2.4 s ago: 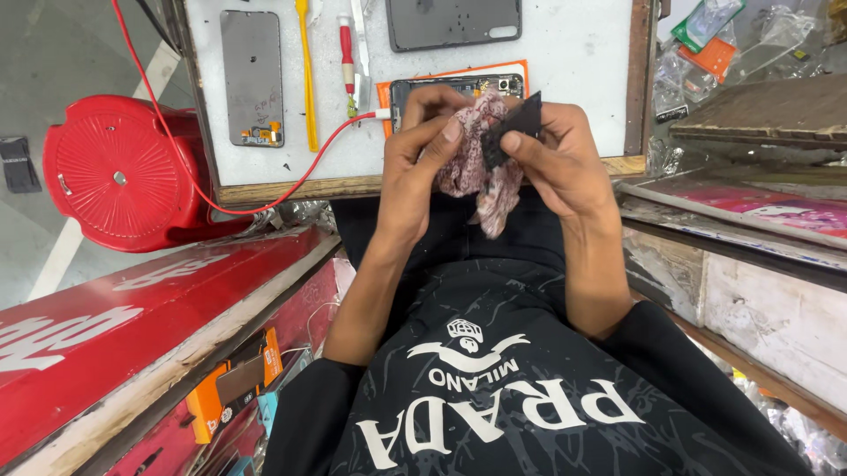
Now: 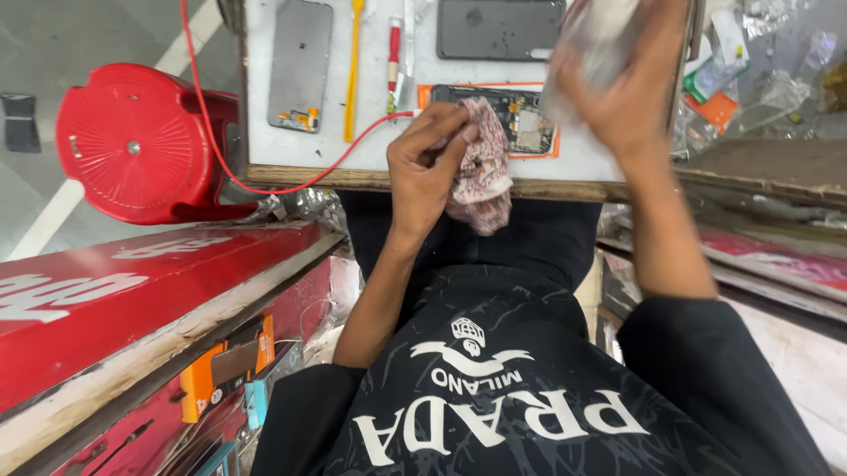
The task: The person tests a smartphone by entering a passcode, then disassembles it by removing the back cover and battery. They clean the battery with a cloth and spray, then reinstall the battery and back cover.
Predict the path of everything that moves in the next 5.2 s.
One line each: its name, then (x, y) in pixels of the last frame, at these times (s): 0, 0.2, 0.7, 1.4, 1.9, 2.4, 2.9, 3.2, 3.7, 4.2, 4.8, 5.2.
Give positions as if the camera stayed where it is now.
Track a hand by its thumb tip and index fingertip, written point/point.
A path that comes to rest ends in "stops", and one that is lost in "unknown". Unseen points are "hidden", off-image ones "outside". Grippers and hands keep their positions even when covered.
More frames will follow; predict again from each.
pink patterned cloth: (482, 161) (482, 148) (475, 154) (476, 155) (478, 157) (483, 163) (445, 128) (440, 132) (439, 133) (419, 141) (431, 135) (430, 134)
clear spray bottle: hidden (536, 143) (521, 156) (518, 154) hidden hidden hidden hidden hidden hidden hidden hidden
left hand: (474, 134)/(474, 110) (476, 131)/(477, 107) (477, 133)/(476, 107) (481, 134)/(481, 106) (473, 133)/(475, 107) (490, 131)/(506, 111) (521, 120)/(540, 90) (518, 127)/(536, 100) (519, 129)/(536, 100) (491, 109)/(517, 72) (509, 126)/(525, 96) (505, 124)/(522, 93)

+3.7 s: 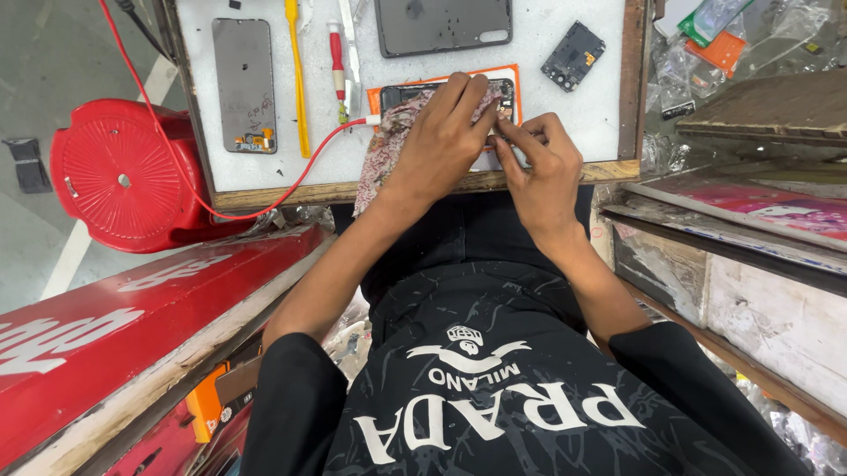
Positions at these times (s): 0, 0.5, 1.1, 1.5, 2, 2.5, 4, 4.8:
pink patterned cloth: (396, 140) (376, 151) (388, 143) (388, 142) (397, 137) (399, 137) (384, 143) hidden
left hand: (477, 127)/(490, 96) (445, 111)/(465, 71) (467, 125)/(478, 93) (463, 124)/(475, 91) (481, 126)/(499, 94) (483, 126)/(496, 91) (469, 120)/(485, 85) unknown

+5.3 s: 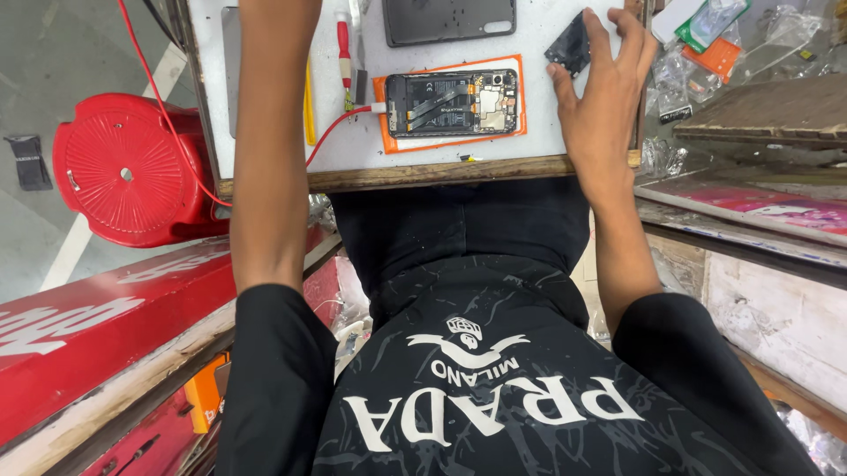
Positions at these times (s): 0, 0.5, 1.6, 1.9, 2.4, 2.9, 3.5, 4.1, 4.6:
small black plastic cover plate: (573, 46) (598, 40) (498, 100) (499, 101) (497, 100) (494, 100) (498, 97) (482, 106) (492, 102)
right hand: (557, 75)/(584, 25) (616, 27)/(600, 24) (545, 100)/(536, 92) (522, 106)/(520, 79) (501, 119)/(508, 73) (500, 115)/(510, 66) (509, 114)/(510, 81) (508, 119)/(487, 98) (513, 120)/(482, 97)

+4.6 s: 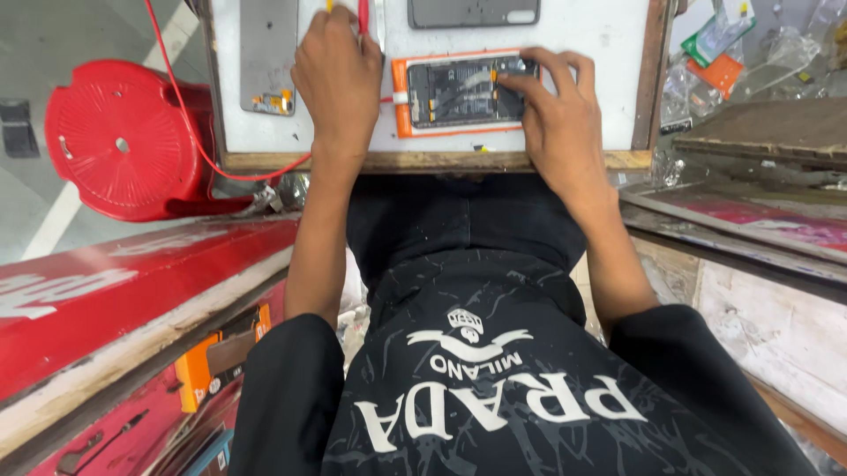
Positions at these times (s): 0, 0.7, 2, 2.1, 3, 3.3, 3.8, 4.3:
red and white screwdriver: (364, 26) outside hidden hidden outside (363, 28) (372, 43) (378, 45)
left hand: (362, 38)/(347, 21) outside unknown
right hand: (533, 106)/(505, 80) (532, 107)/(507, 79) (583, 42)/(609, 12) (586, 40)/(609, 13) (566, 56)/(569, 32) (453, 102)/(444, 83) (424, 114)/(424, 83) (424, 114)/(426, 84)

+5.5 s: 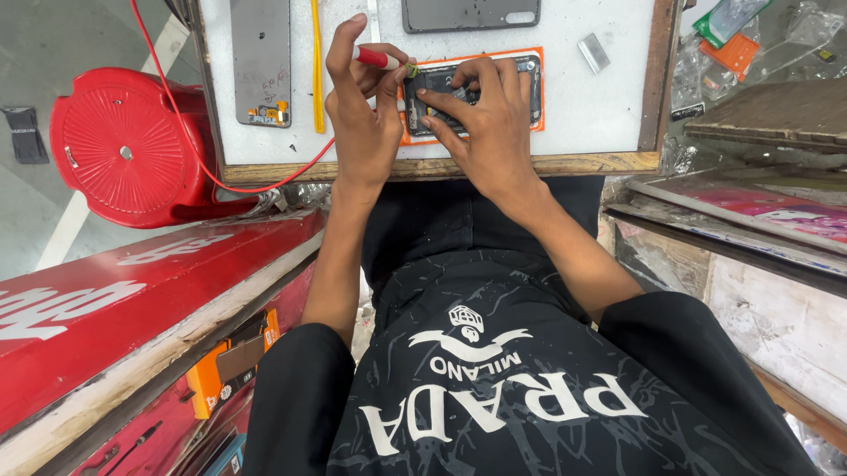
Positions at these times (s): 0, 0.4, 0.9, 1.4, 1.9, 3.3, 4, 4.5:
red and white screwdriver: (386, 61) (389, 61) (386, 60) (404, 60) (414, 54) (403, 48) (399, 48) (411, 56)
left hand: (400, 65)/(358, 19) (404, 67)/(364, 21) (400, 66)/(361, 21) (410, 69)/(394, 17) (426, 61)/outside (429, 54)/outside (427, 52)/outside (433, 57)/(415, 3)

